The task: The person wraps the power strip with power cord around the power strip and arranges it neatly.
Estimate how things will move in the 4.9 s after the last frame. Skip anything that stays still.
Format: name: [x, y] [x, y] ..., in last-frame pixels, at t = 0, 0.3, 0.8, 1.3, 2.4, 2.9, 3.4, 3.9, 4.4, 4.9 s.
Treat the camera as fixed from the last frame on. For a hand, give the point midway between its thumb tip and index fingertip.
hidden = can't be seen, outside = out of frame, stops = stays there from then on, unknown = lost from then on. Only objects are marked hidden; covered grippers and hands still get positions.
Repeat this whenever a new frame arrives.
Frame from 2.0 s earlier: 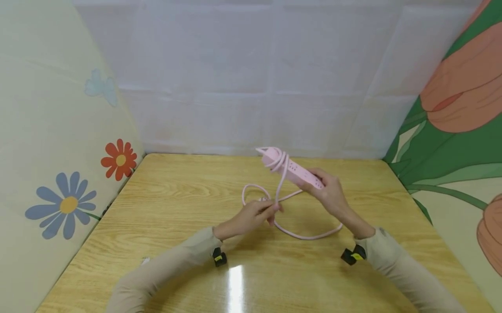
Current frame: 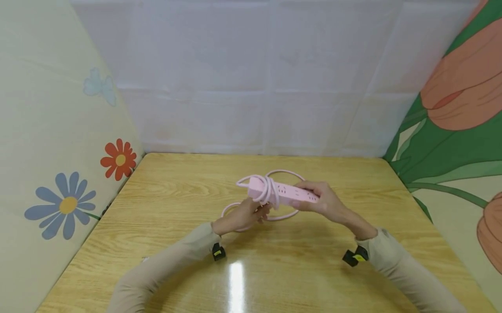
pink power strip with cord: [282, 193] [282, 197] [286, 204] [289, 208] [290, 217] [290, 206] [289, 196] [287, 189] [286, 174] [289, 168]
right hand: [294, 199] [295, 202] [300, 207] [302, 212] [304, 220] [303, 211] [301, 200] [300, 194] [300, 181] [301, 177]

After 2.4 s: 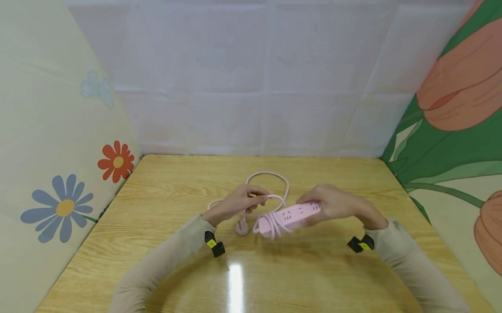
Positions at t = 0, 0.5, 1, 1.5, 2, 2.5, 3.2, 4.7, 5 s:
pink power strip with cord: [289, 217] [289, 207] [287, 197] [286, 190] [285, 175] [287, 169] [288, 165] [291, 168] [289, 170]
left hand: [272, 199] [275, 198] [277, 196] [278, 197] [281, 196] [280, 194] [288, 204] [292, 211] [290, 209]
right hand: [302, 220] [301, 211] [299, 201] [299, 195] [298, 182] [299, 177] [299, 175] [302, 179] [300, 181]

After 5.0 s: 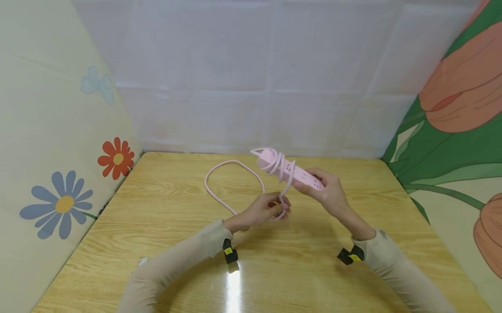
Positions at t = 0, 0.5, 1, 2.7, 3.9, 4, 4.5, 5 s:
pink power strip with cord: [289, 170] [286, 169] [285, 172] [283, 203] [289, 228] [289, 226] [288, 219] [288, 203]
left hand: [291, 209] [285, 201] [285, 197] [277, 203] [281, 202] [281, 199] [279, 190] [278, 186]
right hand: [301, 181] [301, 185] [297, 179] [297, 205] [304, 229] [304, 228] [302, 221] [300, 208]

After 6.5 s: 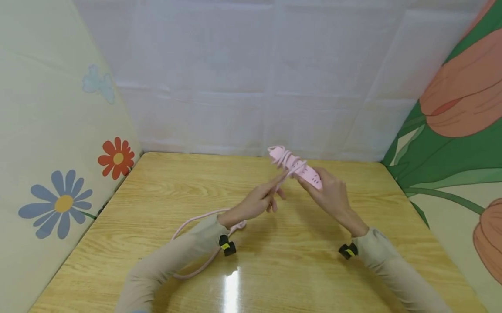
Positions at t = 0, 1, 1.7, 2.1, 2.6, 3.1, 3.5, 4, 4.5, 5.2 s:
pink power strip with cord: [295, 166] [298, 161] [300, 156] [297, 159] [294, 159] [292, 162] [286, 177] [282, 191] [279, 201] [280, 224]
left hand: [284, 182] [287, 191] [297, 192] [295, 193] [283, 183] [284, 187] [281, 199] [285, 205] [270, 207] [279, 199]
right hand: [308, 177] [311, 171] [312, 167] [310, 168] [308, 170] [305, 172] [301, 184] [299, 196] [297, 206] [299, 225]

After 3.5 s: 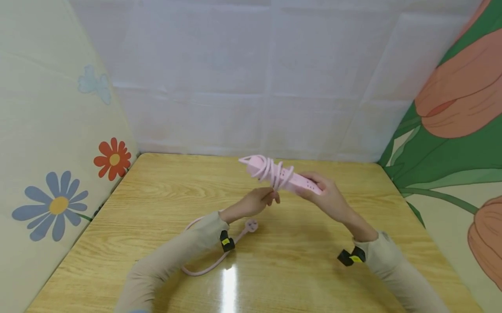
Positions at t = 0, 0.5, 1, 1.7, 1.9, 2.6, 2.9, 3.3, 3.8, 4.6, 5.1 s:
pink power strip with cord: [284, 177] [280, 191] [277, 201] [277, 225] [281, 221] [282, 209] [285, 204] [286, 194] [287, 181] [289, 178] [291, 176]
left hand: [279, 199] [283, 205] [268, 207] [276, 199] [275, 195] [274, 189] [277, 188] [283, 191] [285, 197] stops
right hand: [299, 184] [296, 196] [294, 206] [297, 225] [299, 221] [298, 212] [297, 206] [297, 199] [302, 188] [304, 186] [306, 185]

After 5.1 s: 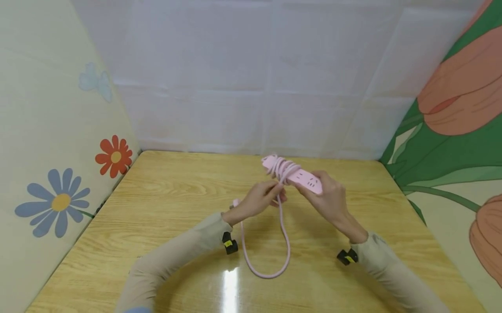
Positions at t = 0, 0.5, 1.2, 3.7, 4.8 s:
pink power strip with cord: [292, 174] [292, 173] [291, 172] [281, 193] [278, 207]
right hand: [307, 182] [307, 181] [308, 179] [301, 197] [298, 208]

